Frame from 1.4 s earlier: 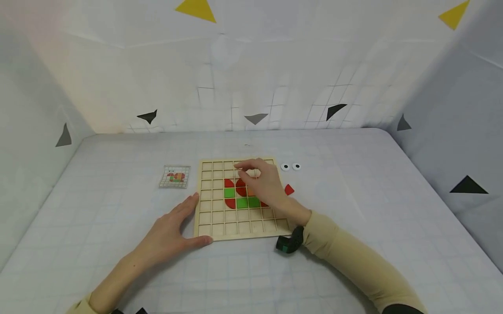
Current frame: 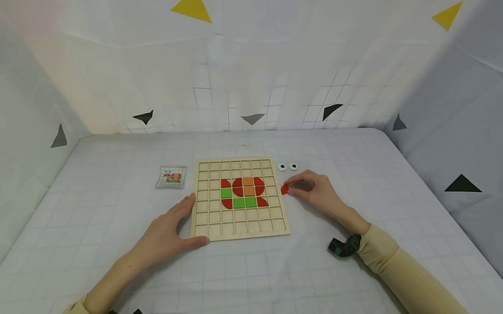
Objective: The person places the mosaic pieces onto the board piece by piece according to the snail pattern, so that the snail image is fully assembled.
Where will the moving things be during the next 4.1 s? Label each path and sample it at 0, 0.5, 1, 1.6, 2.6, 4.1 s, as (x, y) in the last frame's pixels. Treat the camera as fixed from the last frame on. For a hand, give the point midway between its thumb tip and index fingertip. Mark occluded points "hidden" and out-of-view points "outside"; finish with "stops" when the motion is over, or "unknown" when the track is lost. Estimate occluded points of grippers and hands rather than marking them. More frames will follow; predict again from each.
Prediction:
red quarter-circle mosaic piece: (285, 188) (285, 188) (277, 180) (226, 186) (215, 185) (215, 185)
right hand: (294, 188) (294, 188) (287, 180) (234, 185) (222, 184) (300, 166)

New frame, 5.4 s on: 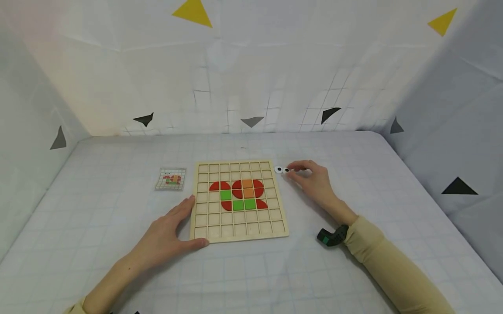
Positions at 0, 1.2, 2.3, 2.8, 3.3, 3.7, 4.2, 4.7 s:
white round eye piece: (286, 170) (226, 173) stops
right hand: (293, 171) (230, 173) (230, 175) (230, 175) (243, 161) (281, 163) (283, 170) (284, 170)

